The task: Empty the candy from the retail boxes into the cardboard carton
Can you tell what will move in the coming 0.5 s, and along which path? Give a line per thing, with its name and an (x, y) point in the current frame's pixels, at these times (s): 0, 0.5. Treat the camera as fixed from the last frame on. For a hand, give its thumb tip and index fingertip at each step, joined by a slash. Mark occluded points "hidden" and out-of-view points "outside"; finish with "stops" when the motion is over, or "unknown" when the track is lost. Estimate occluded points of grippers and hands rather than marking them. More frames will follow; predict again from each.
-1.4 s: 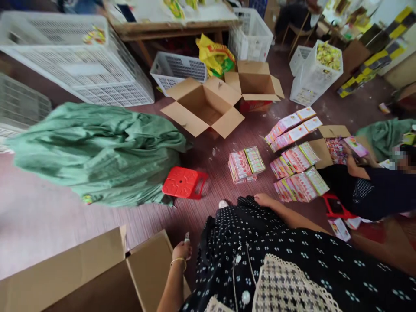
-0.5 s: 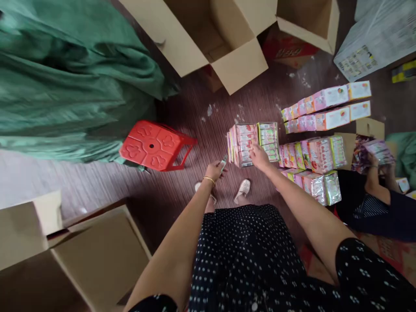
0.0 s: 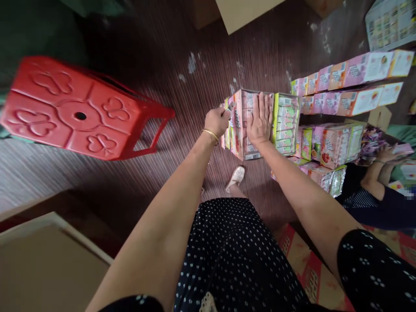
left hand: (227, 113)/(228, 122) (234, 152)/(233, 160)

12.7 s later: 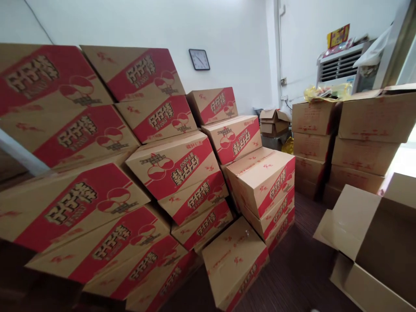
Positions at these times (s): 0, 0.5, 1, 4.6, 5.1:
small pale green utility knife: hidden hidden (260, 270) (256, 252) (250, 250)
taped cardboard carton with red print: (234, 263) (234, 263) (234, 263) (228, 275) (228, 276)

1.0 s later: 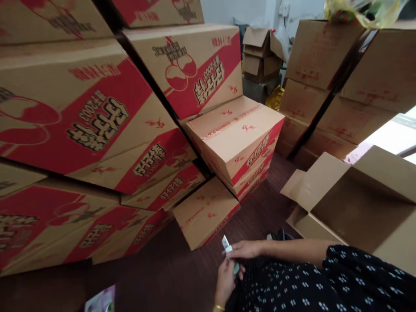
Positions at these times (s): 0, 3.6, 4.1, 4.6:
small pale green utility knife: (229, 250) (228, 211) (222, 209) (236, 226)
taped cardboard carton with red print: (206, 212) (199, 231) stops
right hand: (225, 258)/(222, 263) (224, 213)/(226, 213) (223, 211)/(224, 212) (236, 227)/(239, 228)

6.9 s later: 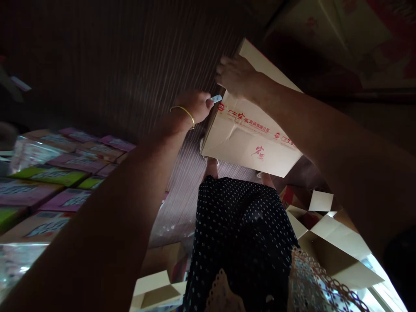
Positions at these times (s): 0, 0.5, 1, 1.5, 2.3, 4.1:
small pale green utility knife: (215, 100) (216, 99) (213, 112) (213, 112) (212, 109) (263, 148)
taped cardboard carton with red print: (260, 124) (257, 124) (257, 124) (255, 123) (253, 122) (265, 114)
left hand: (211, 102)/(208, 108) (210, 104)/(207, 107) (209, 116)/(207, 119) (209, 116)/(207, 119) (206, 114)/(204, 115) (254, 137)/(263, 143)
right hand: (227, 86)/(231, 90) (218, 86)/(225, 89) (226, 90)/(228, 87) (228, 91)/(229, 89) (225, 94)/(227, 92) (256, 137)/(254, 143)

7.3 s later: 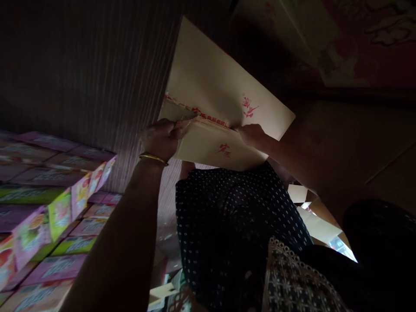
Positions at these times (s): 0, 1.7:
taped cardboard carton with red print: (218, 113) (227, 123)
left hand: (177, 130)/(176, 136) (238, 139)/(236, 136)
right hand: (245, 138)/(240, 134) (269, 150)/(265, 151)

